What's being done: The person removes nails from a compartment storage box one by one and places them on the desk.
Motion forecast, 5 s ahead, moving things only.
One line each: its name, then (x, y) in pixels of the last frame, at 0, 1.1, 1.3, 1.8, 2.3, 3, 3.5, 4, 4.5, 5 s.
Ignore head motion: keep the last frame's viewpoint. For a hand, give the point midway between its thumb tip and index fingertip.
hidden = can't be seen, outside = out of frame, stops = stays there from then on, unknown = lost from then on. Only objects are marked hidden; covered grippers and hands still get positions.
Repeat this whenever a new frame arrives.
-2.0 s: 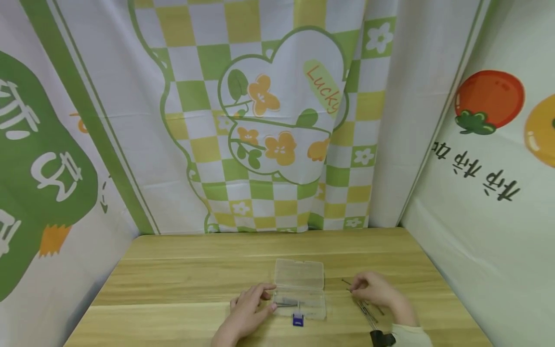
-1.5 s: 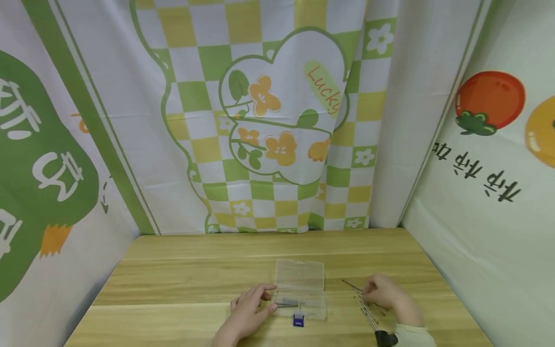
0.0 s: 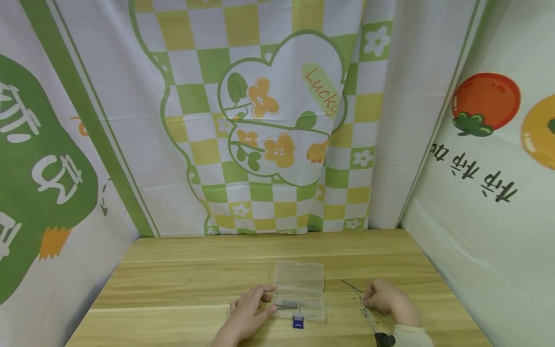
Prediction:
right hand: (368, 298) (326, 280) (308, 289) (299, 298) (299, 297) (294, 297) stops

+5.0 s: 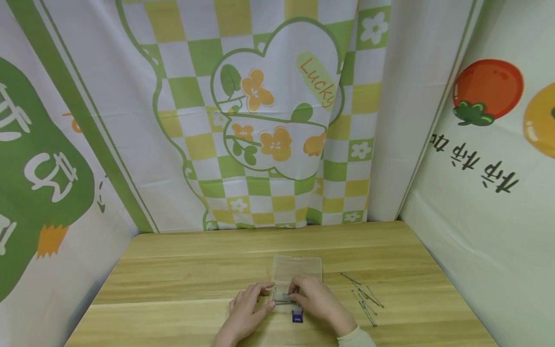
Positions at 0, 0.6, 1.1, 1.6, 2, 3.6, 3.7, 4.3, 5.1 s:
thin metal nail: (289, 296) (297, 293) (324, 291) (363, 290) (376, 294) (374, 294) (372, 293) hidden hidden
right hand: (293, 295) (298, 291) (326, 286) (367, 288) (379, 288) (376, 286) (373, 283) (347, 275) (314, 282)

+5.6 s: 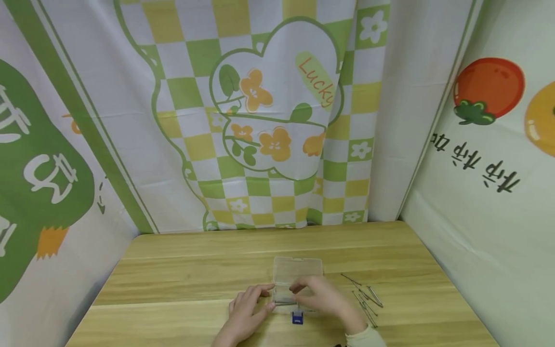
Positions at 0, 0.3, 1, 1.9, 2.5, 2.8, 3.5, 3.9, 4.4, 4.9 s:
thin metal nail: hidden hidden (286, 301) (287, 297) (307, 287) (330, 279) (366, 284) (367, 290) (367, 292) hidden
right hand: (295, 293) (289, 300) (289, 299) (289, 297) (304, 277) (326, 270) (364, 274) (368, 280) (364, 277) (350, 271)

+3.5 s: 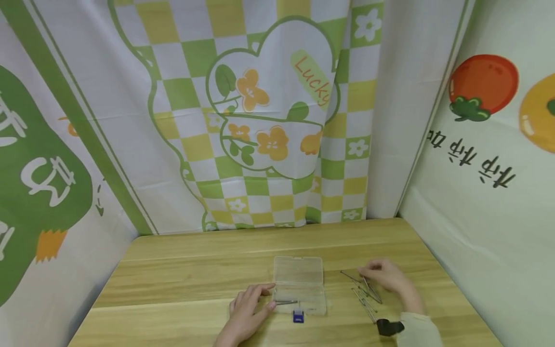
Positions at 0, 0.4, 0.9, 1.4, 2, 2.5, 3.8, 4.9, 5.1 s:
right hand: (362, 271) (366, 277) (363, 274) (349, 268) (327, 272) (317, 274) (283, 312) (279, 306) (280, 305)

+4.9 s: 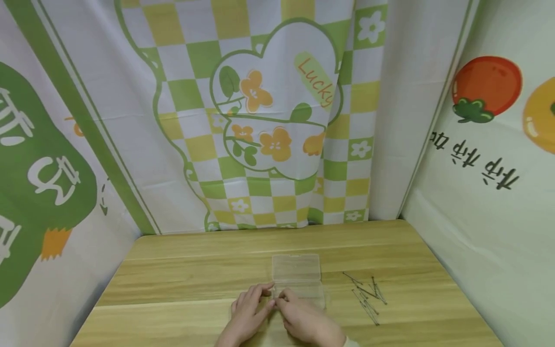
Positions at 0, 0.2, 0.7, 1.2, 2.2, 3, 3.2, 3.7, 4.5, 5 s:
thin metal nail: hidden hidden hidden hidden (284, 306) (289, 297) (294, 292) (335, 275) (367, 279) (371, 284)
right hand: (281, 306) (282, 305) (286, 307) (287, 306) (285, 307) (287, 289) (292, 284) (331, 261) (363, 268) (369, 275)

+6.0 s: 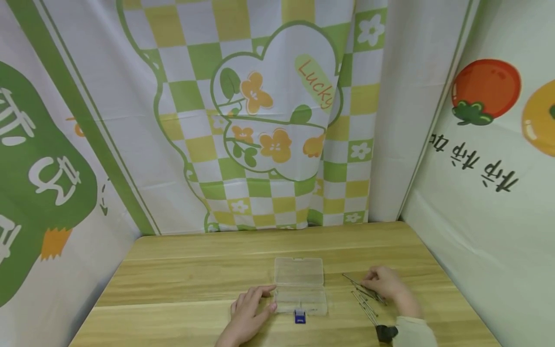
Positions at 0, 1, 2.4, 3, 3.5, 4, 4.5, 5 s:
right hand: (365, 281) (281, 306) (285, 309) (286, 312) (284, 311) (286, 312) (293, 310) (296, 309)

